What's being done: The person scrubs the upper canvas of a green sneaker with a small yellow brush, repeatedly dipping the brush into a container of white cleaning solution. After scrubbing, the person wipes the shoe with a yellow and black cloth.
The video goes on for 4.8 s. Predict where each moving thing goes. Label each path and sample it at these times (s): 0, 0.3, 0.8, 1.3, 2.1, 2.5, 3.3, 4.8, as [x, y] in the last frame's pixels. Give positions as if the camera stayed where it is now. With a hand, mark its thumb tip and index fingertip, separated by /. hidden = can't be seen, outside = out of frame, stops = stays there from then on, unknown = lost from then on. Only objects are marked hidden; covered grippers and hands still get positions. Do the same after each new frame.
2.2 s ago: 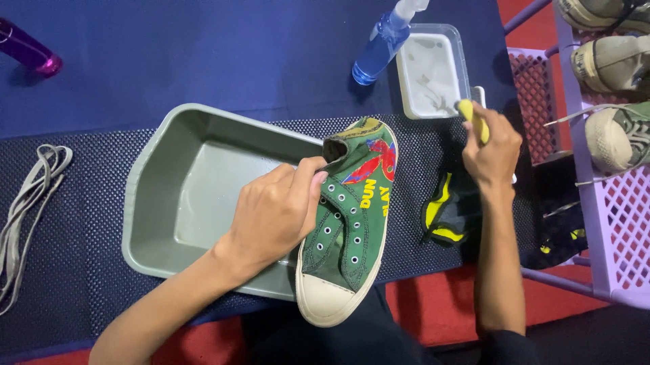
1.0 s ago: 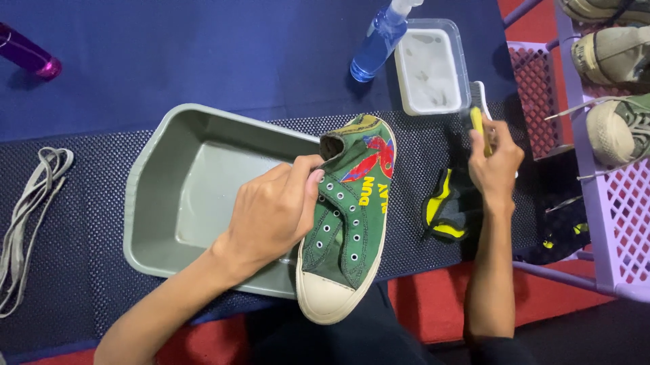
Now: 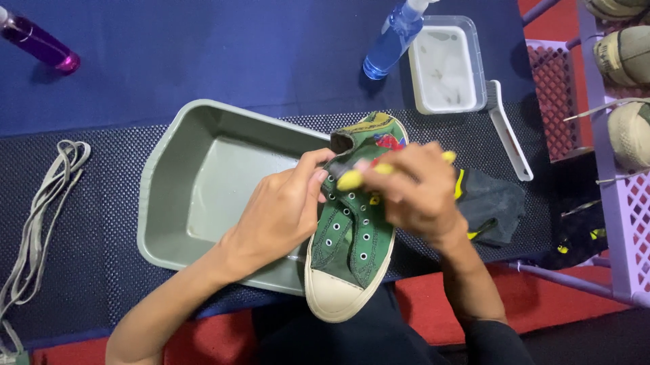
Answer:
small yellow brush: [392, 168] [416, 152] [422, 162] [419, 162] [400, 157] [396, 138] [414, 130] [389, 178]
left hand: [317, 176]/[332, 159] [320, 175]/[336, 153] [317, 176]/[334, 153] [317, 173]/[331, 155] [319, 180]/[334, 147] [320, 185]/[336, 138] [321, 184]/[334, 139] [303, 205]/[338, 146]
right hand: [381, 171]/[358, 175] [407, 152]/[391, 139] [406, 190]/[387, 157] [405, 161]/[374, 162] [393, 160]/[363, 147] [400, 138]/[371, 128] [408, 136]/[396, 118] [378, 180]/[343, 179]

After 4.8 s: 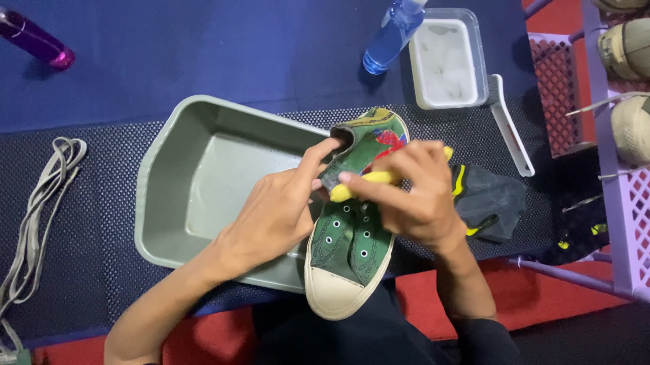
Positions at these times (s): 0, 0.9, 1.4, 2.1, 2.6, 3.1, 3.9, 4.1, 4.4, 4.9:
small yellow brush: [389, 175] [391, 178] [399, 183] [399, 184] [423, 181] [416, 190] [424, 180] [419, 190] [436, 178] [436, 176]
left hand: [301, 203]/[337, 143] [311, 201]/[338, 153] [320, 198]/[338, 152] [321, 201]/[339, 154] [334, 202]/[342, 156] [339, 200]/[341, 157] stops
right hand: [378, 178]/[342, 177] [371, 186]/[339, 185] [386, 184]/[347, 185] [376, 190]/[348, 187] [419, 182]/[375, 177] [394, 198]/[360, 187] [414, 186]/[371, 177] [404, 193]/[363, 191] [418, 183]/[382, 179] [426, 178]/[378, 173]

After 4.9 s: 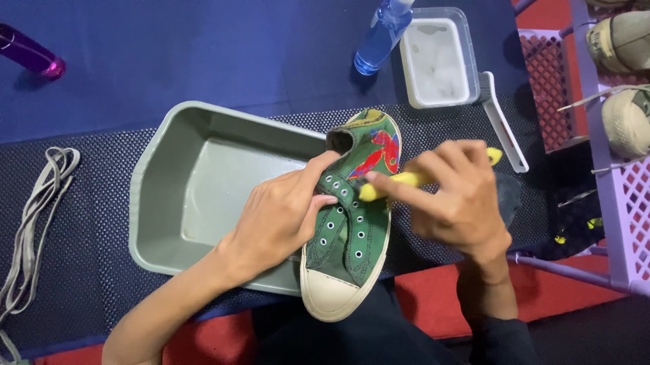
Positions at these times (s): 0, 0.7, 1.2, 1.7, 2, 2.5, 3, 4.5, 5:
small yellow brush: [427, 175] [418, 184] [409, 198] [420, 193] [428, 194] [418, 204] [420, 189] [412, 147] [431, 129]
right hand: [417, 177]/[369, 174] [395, 187]/[360, 184] [396, 208]/[351, 206] [386, 203]/[360, 199] [405, 198]/[364, 195] [391, 215]/[355, 212] [400, 193]/[359, 194] [406, 143]/[379, 136] [424, 134]/[415, 109]

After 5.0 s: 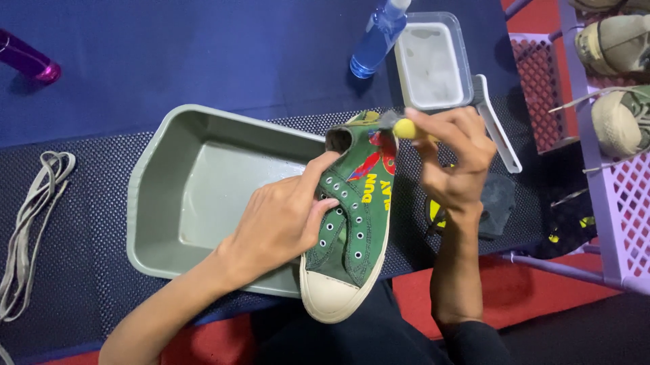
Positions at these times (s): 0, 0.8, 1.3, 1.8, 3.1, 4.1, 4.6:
small yellow brush: [429, 131] [427, 132] [419, 138] [401, 139] [398, 161] [391, 176] [420, 160]
right hand: [422, 136]/[413, 111] [411, 133]/[411, 114] [405, 138]/[404, 121] [386, 135]/[380, 122] [380, 169]/[356, 163] [373, 183]/[350, 179] [407, 164]/[381, 154]

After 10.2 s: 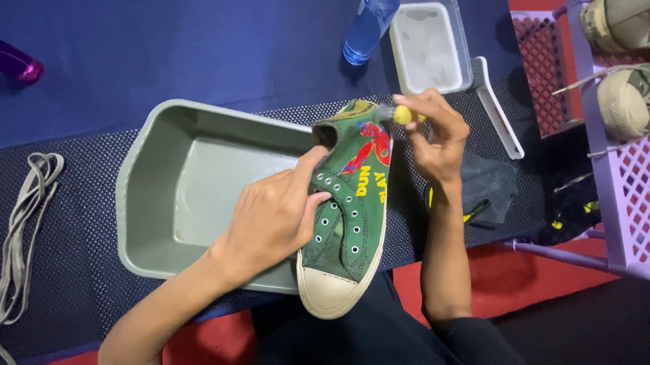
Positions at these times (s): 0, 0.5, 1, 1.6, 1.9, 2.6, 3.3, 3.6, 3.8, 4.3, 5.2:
small yellow brush: [417, 118] [414, 119] [421, 121] [419, 122] [420, 120] [412, 123] [393, 123] [379, 123] [399, 121] [376, 141] [395, 153]
left hand: [327, 194]/[323, 149] [326, 193]/[322, 149] [324, 192]/[321, 149] [324, 193]/[322, 149] [324, 192]/[321, 147] [327, 192]/[323, 149] [326, 192]/[322, 148] [326, 191]/[321, 149] [322, 191]/[325, 147] [340, 211]/[322, 153] [329, 197]/[319, 154]
right hand: [407, 121]/[398, 99] [400, 123]/[393, 102] [406, 122]/[400, 103] [404, 123]/[398, 103] [406, 124]/[399, 103] [398, 128]/[388, 105] [378, 129]/[361, 117] [364, 127]/[341, 119] [387, 128]/[367, 113] [359, 152]/[333, 152] [377, 157]/[336, 155]

